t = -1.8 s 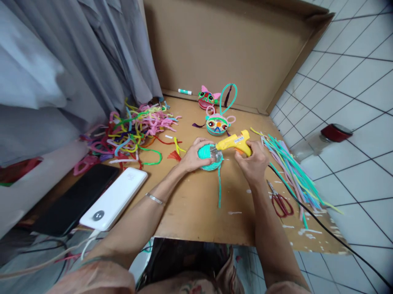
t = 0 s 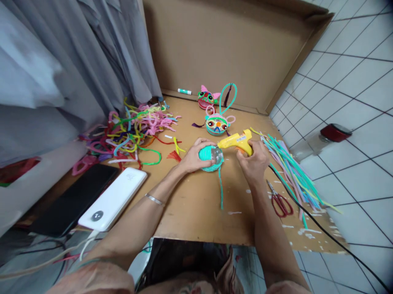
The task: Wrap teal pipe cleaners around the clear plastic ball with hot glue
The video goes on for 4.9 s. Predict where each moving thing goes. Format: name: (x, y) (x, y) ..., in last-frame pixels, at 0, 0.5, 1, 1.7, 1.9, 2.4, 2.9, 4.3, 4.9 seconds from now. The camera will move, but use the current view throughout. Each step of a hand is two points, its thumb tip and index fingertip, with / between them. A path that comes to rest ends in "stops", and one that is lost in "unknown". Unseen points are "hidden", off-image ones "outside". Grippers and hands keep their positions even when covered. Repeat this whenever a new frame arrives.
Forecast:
yellow hot glue gun: (239, 141) (249, 143) (245, 153) (247, 157) stops
right hand: (240, 150)/(243, 144) (245, 149)/(250, 149) (242, 154)/(251, 155) (216, 146)/(214, 147) (217, 148)/(215, 150) (215, 151)/(212, 153) (215, 151)/(212, 153) (223, 153)/(213, 150) (236, 148)/(233, 150)

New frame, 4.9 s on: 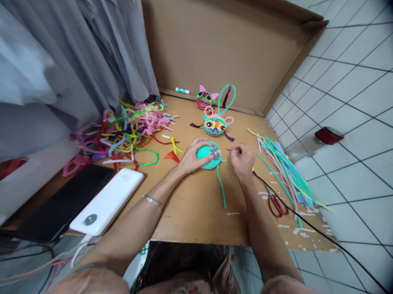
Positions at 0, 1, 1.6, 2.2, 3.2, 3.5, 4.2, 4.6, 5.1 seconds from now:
clear plastic ball wrapped in teal: (209, 155) (211, 155) (209, 156) (209, 157) (207, 156) (202, 151) stops
yellow hot glue gun: (252, 167) (241, 153) (246, 157) stops
left hand: (213, 158)/(211, 147) (215, 162)/(212, 146) (215, 166)/(214, 148) (215, 166)/(214, 148) (213, 164)/(211, 148) (205, 153)/(199, 140) (204, 152)/(201, 140) (205, 154)/(202, 141) (207, 156)/(205, 143)
right hand: (235, 149)/(231, 151) (239, 153)/(246, 152) (216, 152)/(213, 154) (215, 154)/(212, 155) (216, 152)/(210, 150) (241, 147)/(241, 144) (235, 154)/(233, 154) (221, 163)/(217, 165) (222, 157)/(219, 159)

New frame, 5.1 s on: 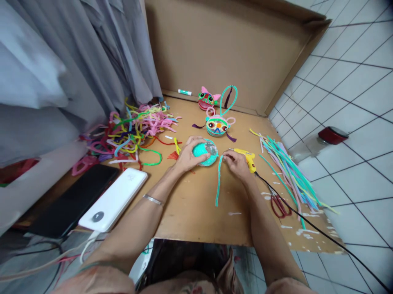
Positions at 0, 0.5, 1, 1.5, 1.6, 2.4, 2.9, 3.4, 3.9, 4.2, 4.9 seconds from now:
yellow hot glue gun: (248, 158) (248, 158) (243, 154) (242, 153) (246, 157) (246, 157) (246, 157) (246, 157) (246, 157) (242, 153) (254, 142)
teal pipe cleaner: (219, 180) (221, 183) (222, 186) (222, 186) (222, 186) (222, 186) (230, 178) (228, 155) (206, 187) (199, 185) (199, 185)
left hand: (209, 156)/(207, 143) (208, 155)/(205, 142) (208, 156)/(206, 142) (209, 157)/(207, 143) (209, 157)/(207, 143) (204, 149)/(198, 138) (206, 150)/(200, 138) (211, 156)/(207, 142) (209, 153)/(205, 141) (211, 155)/(208, 141) (214, 153)/(210, 141)
right hand: (223, 157)/(221, 159) (223, 157)/(220, 156) (241, 157)/(252, 159) (241, 154)/(247, 156) (236, 154)/(235, 155) (218, 162)/(216, 165) (210, 167)/(211, 167) (225, 151)/(219, 149) (216, 156)/(218, 165) (242, 152)/(251, 158) (249, 149)/(256, 148)

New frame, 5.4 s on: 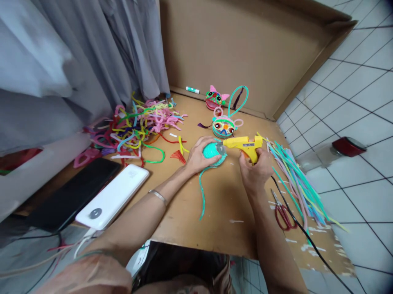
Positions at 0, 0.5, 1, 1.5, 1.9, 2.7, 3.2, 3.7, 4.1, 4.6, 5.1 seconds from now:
clear plastic ball wrapped in teal: (214, 153) (214, 153) (214, 153) (214, 154) (214, 153) (214, 154) (214, 153) (211, 148) (207, 143) (207, 143) (212, 151)
yellow hot glue gun: (246, 145) (244, 146) (243, 146) (244, 146) (244, 146) (245, 146) (260, 154) (250, 157) (257, 164) stops
teal pipe cleaner: (202, 189) (202, 189) (202, 189) (202, 189) (202, 189) (202, 189) (202, 189) (202, 189) (204, 183) (224, 190) (232, 178)
left hand: (220, 157)/(217, 143) (220, 157)/(216, 142) (220, 157)/(217, 143) (220, 158)/(217, 144) (220, 158)/(217, 144) (219, 158)/(217, 144) (218, 157)/(215, 143) (215, 152)/(210, 139) (211, 145)/(204, 134) (211, 145)/(204, 133) (217, 154)/(214, 142)
right hand: (243, 153)/(253, 149) (242, 154)/(249, 150) (242, 154)/(247, 151) (245, 155)/(248, 151) (245, 155)/(248, 150) (247, 156)/(249, 151) (256, 158)/(262, 158) (252, 157)/(250, 156) (203, 165)/(212, 165) (221, 162)/(218, 164) (229, 146)/(229, 144)

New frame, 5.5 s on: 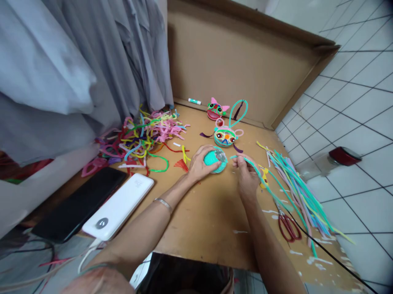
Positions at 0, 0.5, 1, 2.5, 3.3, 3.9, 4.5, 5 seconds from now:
teal pipe cleaner: (263, 179) (247, 185) (250, 191) (249, 189) (241, 194) (242, 194) (245, 194) (245, 192)
right hand: (239, 157)/(237, 156) (228, 162)/(227, 160) (227, 164)/(223, 163) (226, 164)/(222, 164) (224, 168)/(219, 167) stops

